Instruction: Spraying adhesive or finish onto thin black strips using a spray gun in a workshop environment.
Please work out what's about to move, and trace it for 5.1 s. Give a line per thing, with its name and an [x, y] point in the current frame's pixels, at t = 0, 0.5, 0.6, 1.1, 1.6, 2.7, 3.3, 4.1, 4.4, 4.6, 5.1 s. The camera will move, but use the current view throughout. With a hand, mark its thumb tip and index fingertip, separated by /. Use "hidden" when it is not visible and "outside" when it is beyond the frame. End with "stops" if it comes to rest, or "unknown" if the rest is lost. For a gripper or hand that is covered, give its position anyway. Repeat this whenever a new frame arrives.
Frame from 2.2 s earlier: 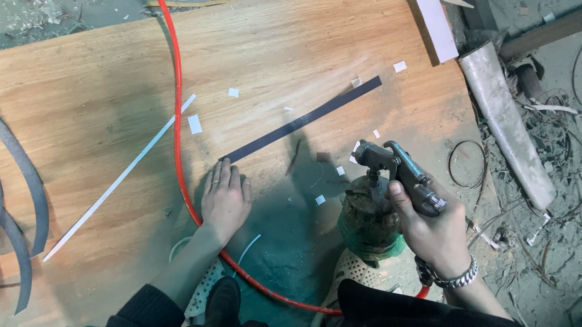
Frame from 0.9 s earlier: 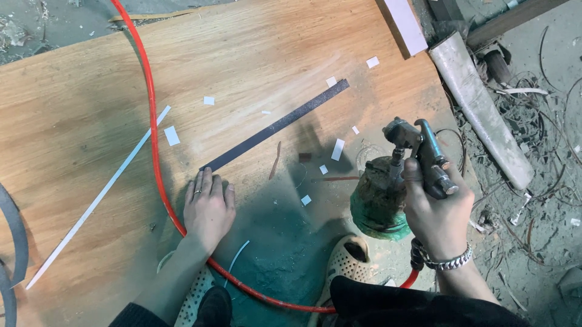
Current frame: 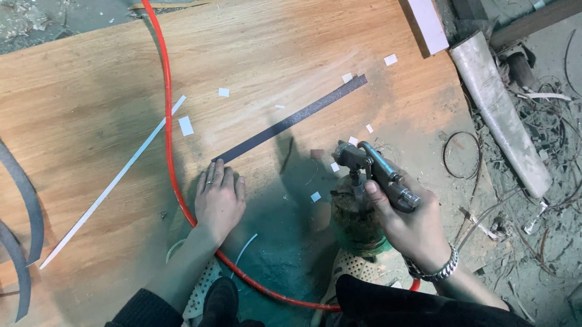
spray gun with green canister: [366, 198] [342, 205] [339, 206] [318, 214] [338, 207] [455, 114] [464, 105] [434, 111] stops
red air hose: [176, 189] [173, 188] [172, 189] [166, 162] [165, 143] [230, 230] [249, 190] outside stops
thin black strip: [291, 120] [287, 121] [287, 121] [286, 122] [286, 122] [299, 118] [326, 101] hidden hidden hidden outside
thin black strip: [27, 191] [27, 191] [27, 191] [27, 191] [27, 191] [27, 191] [27, 191] [27, 191] [27, 191] [27, 191] outside
left hand: [243, 179]/[229, 169] [227, 180]/[224, 166] [219, 181]/[219, 165] [193, 179]/[194, 158] [183, 174]/[183, 155] [218, 171]/[202, 150] [248, 146]/[248, 139] outside outside outside outside
right hand: [369, 185]/[376, 166] [342, 197]/[346, 174] [338, 196]/[342, 172] [322, 209]/[318, 183] [339, 201]/[337, 163] [500, 114]/[497, 113] [483, 115]/[483, 118] [353, 168]/[353, 163] [136, 225]/[146, 214] [7, 224]/[57, 206] outside/[36, 225]

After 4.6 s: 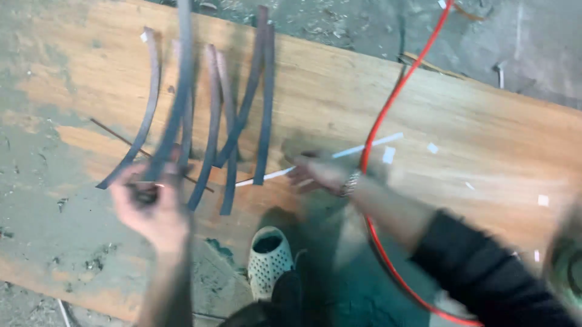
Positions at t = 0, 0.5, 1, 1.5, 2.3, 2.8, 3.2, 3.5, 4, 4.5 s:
thin black strip: [182, 95] [241, 92] [254, 93] [286, 69] [275, 78] [276, 88] [280, 89] [282, 91] [279, 86] [294, 83]
thin black strip: [267, 107] [264, 93] [239, 87] [239, 87] [239, 87] [247, 96] [269, 105] [273, 106] [275, 98] [291, 85]
thin black strip: [250, 93] [250, 93] [250, 93] [250, 91] [248, 89] [282, 88] [284, 94] [286, 97] [283, 91] [298, 87]
left hand: [171, 161]/[144, 166] [250, 166]/[238, 164] [249, 201]/[228, 165] [202, 138]/[183, 127] [222, 147]/[216, 145] [239, 142]/[233, 133] [281, 141]/[274, 134] [281, 143]/[274, 136] [281, 152]/[260, 144] [221, 122]/[219, 125]
right hand: [289, 157]/[297, 158] [266, 137]/[259, 157] [248, 136]/[251, 146] [263, 139]/[271, 143] [246, 121]/[259, 123] [281, 120]/[286, 131] [292, 117]/[296, 122] [294, 118]/[298, 120] [272, 119]/[287, 113] [300, 110]/[304, 100]

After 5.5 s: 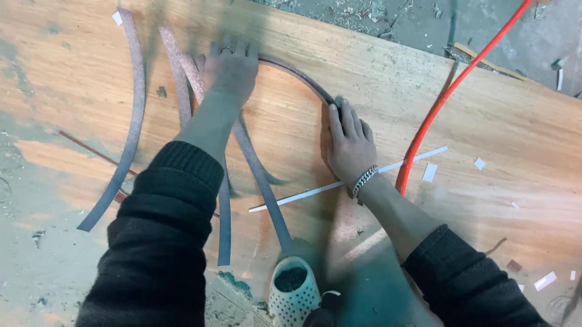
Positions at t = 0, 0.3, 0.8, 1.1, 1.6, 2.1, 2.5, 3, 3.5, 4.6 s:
thin black strip: [314, 85] [315, 91] [327, 106] stops
thin black strip: [314, 86] [315, 92] [326, 111] stops
thin black strip: [314, 85] [315, 91] [328, 108] stops
thin black strip: [249, 153] [249, 153] [240, 139] [233, 152] [238, 153] [255, 160] [268, 152] [298, 148] [302, 150] [315, 142]
thin black strip: [218, 159] [218, 159] [214, 147] [224, 159] [235, 165] [251, 171] [268, 161] [301, 157] [305, 159] [308, 155]
left hand: [242, 75]/[248, 47] [251, 92]/[251, 46] [237, 225]/[218, 211] [265, 212]/[255, 203] [282, 222]/[269, 206] [228, 130]/[227, 131] [254, 115]/[248, 111] [270, 77]/[263, 81] [259, 65]/[260, 68] [271, 70]/[236, 62]
right hand: [331, 133]/[332, 106] [320, 134]/[335, 106] [247, 218]/[275, 199] [264, 191]/[267, 198] [273, 211]/[272, 210] [273, 238]/[275, 219] [279, 238]/[284, 222] [302, 237]/[309, 228] [314, 238]/[315, 230] [311, 245]/[309, 220]

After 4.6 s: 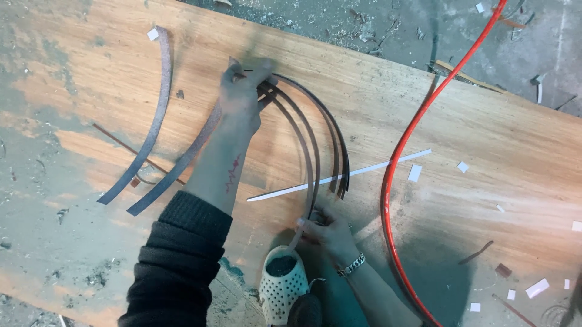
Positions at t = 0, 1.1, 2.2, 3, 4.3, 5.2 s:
thin black strip: [326, 109] [326, 109] [326, 109] [326, 109] [321, 108] [303, 119]
thin black strip: [323, 113] [323, 113] [323, 113] [323, 113] [320, 109] [302, 119]
thin black strip: [326, 111] [326, 111] [326, 111] [326, 111] [321, 108] [303, 119]
thin black strip: [299, 136] [311, 122] [310, 122] [310, 122] [317, 125] [304, 123]
thin black strip: [200, 141] [197, 144] [329, 118] [330, 114] [323, 112] [303, 121]
thin black strip: [156, 123] [156, 123] [158, 117] [240, 139] [314, 120] [303, 121]
left hand: [270, 63]/[244, 60] [188, 181]/[179, 164] [187, 127]/[172, 120] [239, 126]/[239, 130] [317, 103]/[316, 77] [321, 118]/[315, 123]
right hand: [301, 223]/[302, 204] [323, 172]/[329, 163] [346, 145]/[352, 139] [348, 140]/[354, 134] [306, 147]/[329, 122] [304, 144]/[313, 136]

